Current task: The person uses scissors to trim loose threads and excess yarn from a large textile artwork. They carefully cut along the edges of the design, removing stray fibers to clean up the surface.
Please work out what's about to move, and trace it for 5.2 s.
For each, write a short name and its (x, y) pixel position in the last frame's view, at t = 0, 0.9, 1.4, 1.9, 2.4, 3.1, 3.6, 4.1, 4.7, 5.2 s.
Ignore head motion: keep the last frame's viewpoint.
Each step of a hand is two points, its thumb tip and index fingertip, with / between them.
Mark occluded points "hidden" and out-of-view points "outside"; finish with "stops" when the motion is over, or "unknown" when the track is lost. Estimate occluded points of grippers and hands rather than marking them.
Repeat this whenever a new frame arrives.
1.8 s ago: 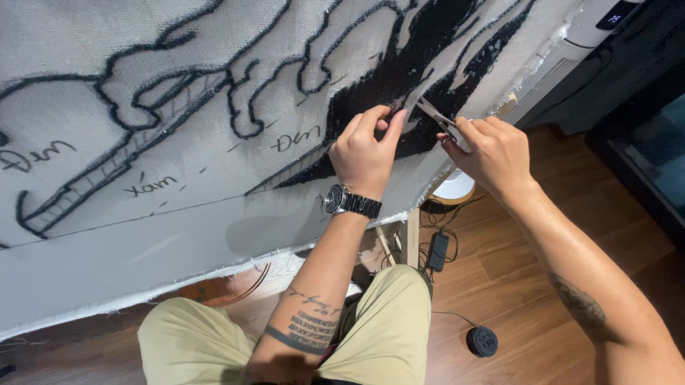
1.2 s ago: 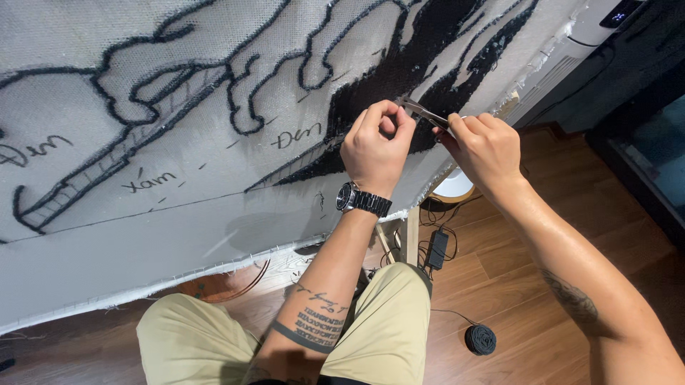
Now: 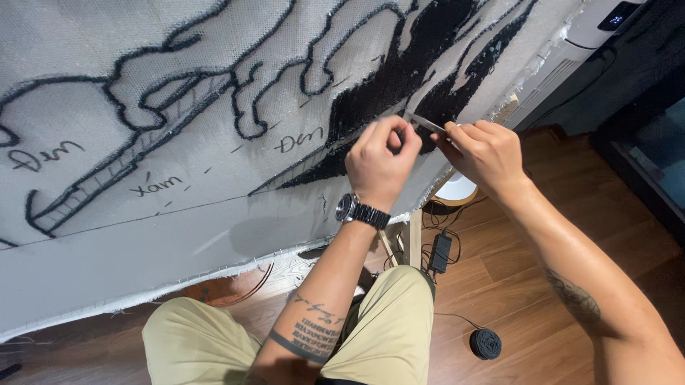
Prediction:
small metal scissors: (435, 128) (441, 116) (438, 116) (443, 120) (452, 128) (461, 135) (451, 134) (423, 128) (415, 128) (412, 127)
left hand: (409, 130)/(405, 131) (406, 109)/(405, 109) (408, 109)/(409, 112) (395, 120)/(387, 130) (390, 125)/(380, 131) (391, 122)/(383, 124) (394, 125)/(385, 130) (381, 129)/(378, 126) (382, 131)/(380, 127) (385, 132)/(381, 130)
right hand: (443, 136)/(450, 130) (450, 129)/(461, 116) (455, 126)/(458, 120) (447, 143)/(455, 126) (445, 140)/(461, 144) (454, 154)/(468, 149) (449, 152)/(464, 147) (434, 141)/(441, 130) (431, 139)/(434, 128) (431, 139)/(433, 133)

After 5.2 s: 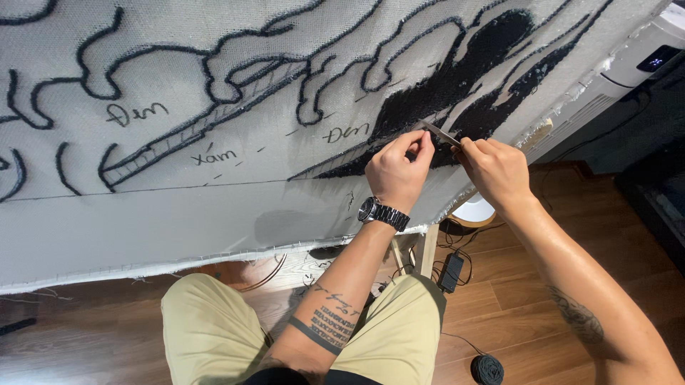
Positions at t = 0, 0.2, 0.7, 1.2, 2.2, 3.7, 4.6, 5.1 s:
small metal scissors: (447, 138) (465, 143) (469, 135) (461, 134) (462, 143) (441, 141) (452, 147) (443, 143)
left hand: (425, 138)/(421, 135) (440, 140)/(425, 139) (432, 123)/(430, 122) (435, 132)/(432, 132) (420, 147)/(406, 150) (409, 146)/(407, 142) stops
right hand: (464, 151)/(467, 146) (468, 161)/(479, 149) (475, 154)/(488, 144) (471, 149)/(484, 140) (468, 157)/(477, 146) (464, 148)/(463, 146) (463, 160)/(471, 150) (461, 152)/(465, 145)

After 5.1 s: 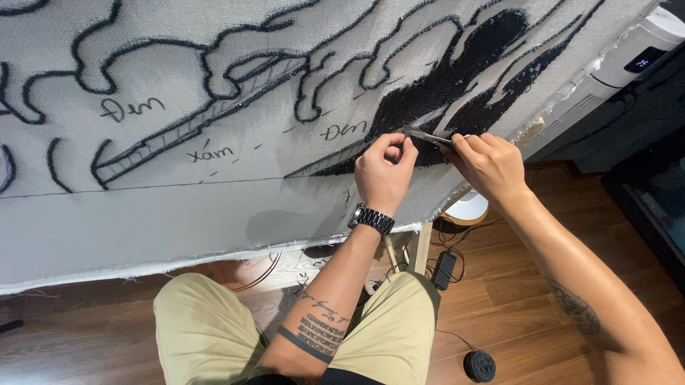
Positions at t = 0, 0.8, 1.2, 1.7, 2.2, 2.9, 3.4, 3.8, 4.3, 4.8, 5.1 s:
small metal scissors: (438, 140) (439, 142) (444, 139) (449, 135) (443, 133) (449, 136) (451, 136) (445, 138) (440, 139) (432, 139) (430, 137)
left hand: (405, 143)/(406, 142) (411, 148)/(410, 147) (408, 143)/(399, 145) (402, 132)/(401, 131) (413, 138)/(410, 139) (417, 146)/(405, 149) (397, 130)/(397, 128) (399, 129)/(391, 124) (402, 129)/(397, 122) (396, 136)/(397, 133) (395, 137)/(396, 135)
right hand: (455, 149)/(459, 142) (459, 149)/(462, 145) (458, 149)/(469, 143) (465, 149)/(472, 139) (460, 145)/(468, 137) (456, 157)/(468, 145) (459, 152)/(471, 142) (456, 156)/(467, 146) (452, 158)/(464, 146) (451, 150)/(456, 139) (450, 150)/(455, 137)

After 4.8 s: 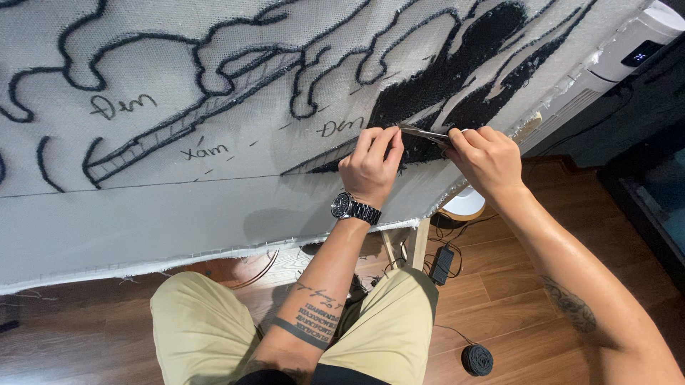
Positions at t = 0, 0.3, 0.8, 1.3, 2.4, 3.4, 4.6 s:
right hand: (450, 147)/(456, 136) (449, 147)/(455, 134) (451, 141)/(453, 139) (445, 157)/(460, 138) (445, 152)/(456, 136) (445, 142)/(447, 140) (435, 157)/(447, 145)

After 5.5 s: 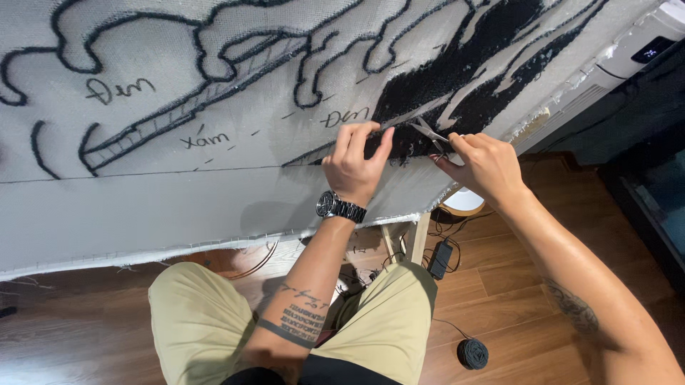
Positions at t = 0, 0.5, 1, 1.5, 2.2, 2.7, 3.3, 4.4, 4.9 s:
small metal scissors: (435, 138) (429, 137) (425, 137) (441, 136) (452, 173) (438, 161) (444, 157) (438, 154) (454, 160)
left hand: (389, 132)/(378, 130) (382, 129)/(381, 128) (381, 145)/(374, 144) (375, 156)/(367, 152) (418, 145)/(414, 150) (415, 159)/(413, 156) (416, 151)/(414, 152) (418, 152)/(415, 152) (428, 150)/(418, 150)
right hand: (439, 160)/(452, 140) (436, 158)/(447, 139) (434, 159)/(445, 141) (447, 163)/(458, 146) (450, 193)/(457, 185) (443, 176)/(452, 164) (454, 170)/(462, 158) (453, 159)/(456, 162) (459, 171)/(469, 161)

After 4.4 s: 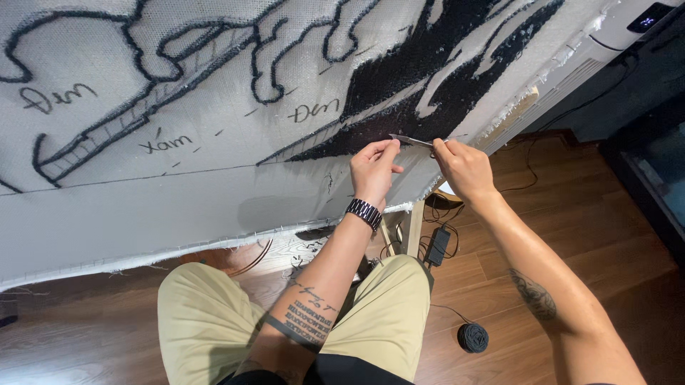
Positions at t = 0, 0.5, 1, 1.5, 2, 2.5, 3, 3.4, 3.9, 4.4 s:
small metal scissors: (422, 143) (439, 149) (433, 141) (430, 139) (444, 151) (440, 163) (435, 151) (435, 149) (417, 149) (411, 153)
left hand: (398, 144)/(396, 143) (408, 142)/(399, 141) (407, 146)/(402, 140) (408, 143)/(403, 137) (413, 149)/(404, 140) (396, 159)/(376, 159) (391, 164)/(385, 163) (384, 154)/(376, 159) (381, 163)/(377, 158) (378, 163)/(378, 160)
right hand: (438, 148)/(441, 151) (445, 160)/(454, 149) (448, 152)/(455, 142) (448, 145)/(451, 141) (447, 159)/(456, 150) (447, 177)/(454, 160) (450, 165)/(456, 146) (444, 164)/(452, 147) (435, 157)/(436, 144) (427, 154)/(431, 148)

